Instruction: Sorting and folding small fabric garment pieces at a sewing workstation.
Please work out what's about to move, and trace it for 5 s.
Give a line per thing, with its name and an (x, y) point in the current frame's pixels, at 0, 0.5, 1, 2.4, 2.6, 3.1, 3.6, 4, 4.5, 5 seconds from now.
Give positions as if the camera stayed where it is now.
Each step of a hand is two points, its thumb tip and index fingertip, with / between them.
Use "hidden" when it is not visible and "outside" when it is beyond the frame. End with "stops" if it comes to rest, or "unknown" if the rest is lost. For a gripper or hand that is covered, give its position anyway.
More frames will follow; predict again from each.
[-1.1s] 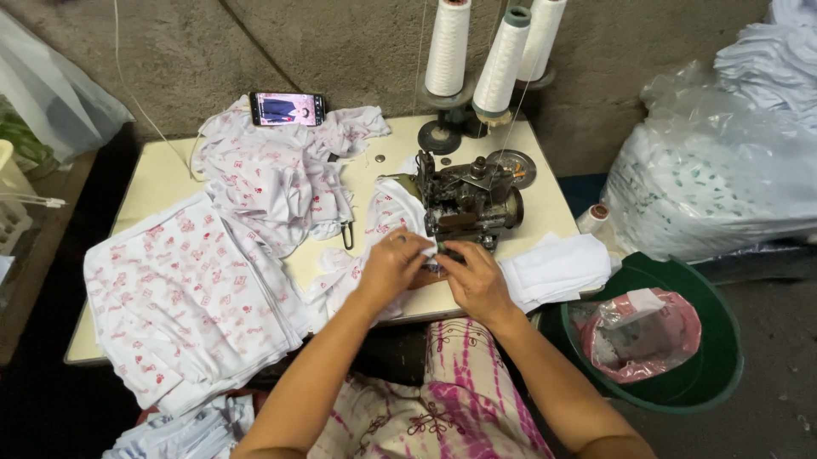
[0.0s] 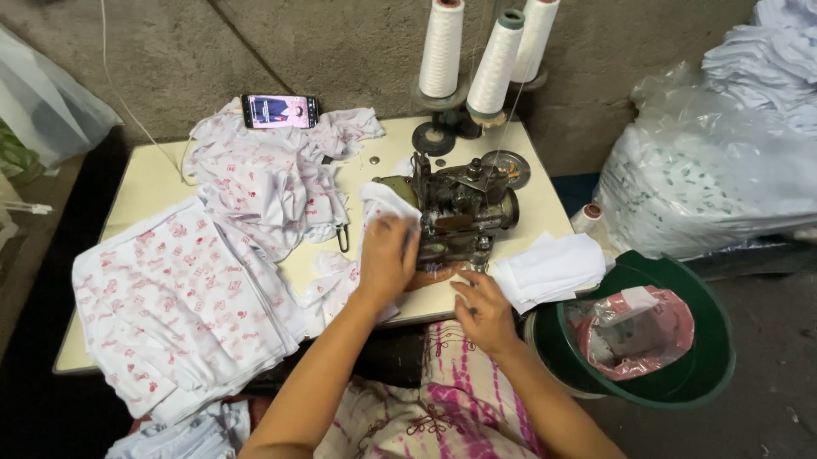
white fabric piece with pink print: (370, 255) (356, 284) (390, 292) hidden hidden hidden hidden hidden hidden hidden
left hand: (419, 234)/(414, 218) (397, 255)/(390, 243) (465, 314)/(469, 278) (262, 344)/(259, 334) (257, 355)/(252, 329) (243, 349)/(248, 346) (249, 359)/(249, 342) (247, 356)/(246, 346) (242, 353)/(239, 343) (246, 350)/(249, 346)
right hand: (457, 295)/(450, 286) (417, 327)/(413, 307) (405, 318)/(404, 310) (367, 340)/(360, 328) (374, 334)/(371, 325) stops

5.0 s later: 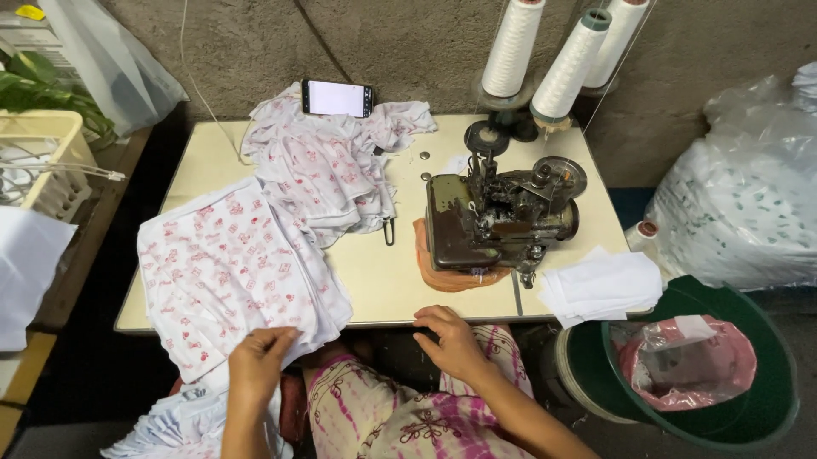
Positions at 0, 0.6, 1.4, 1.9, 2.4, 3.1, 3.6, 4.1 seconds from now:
white fabric piece with pink print: (232, 268) (306, 321) (431, 308) (416, 295) (396, 294) (404, 293) (395, 289) (404, 292)
left hand: (291, 333)/(294, 331) (414, 345)/(419, 342) (333, 269)/(330, 239) (444, 231)/(437, 230) (458, 258)/(458, 249) (500, 277)/(486, 246) (495, 287)/(481, 252) (558, 297)/(563, 291)
right hand: (416, 333)/(414, 324) (461, 387)/(420, 336) (504, 305)/(508, 302) (483, 352)/(469, 336) (441, 321)/(447, 301) (469, 332)/(458, 322) (576, 293)/(583, 288) (581, 291)/(583, 295)

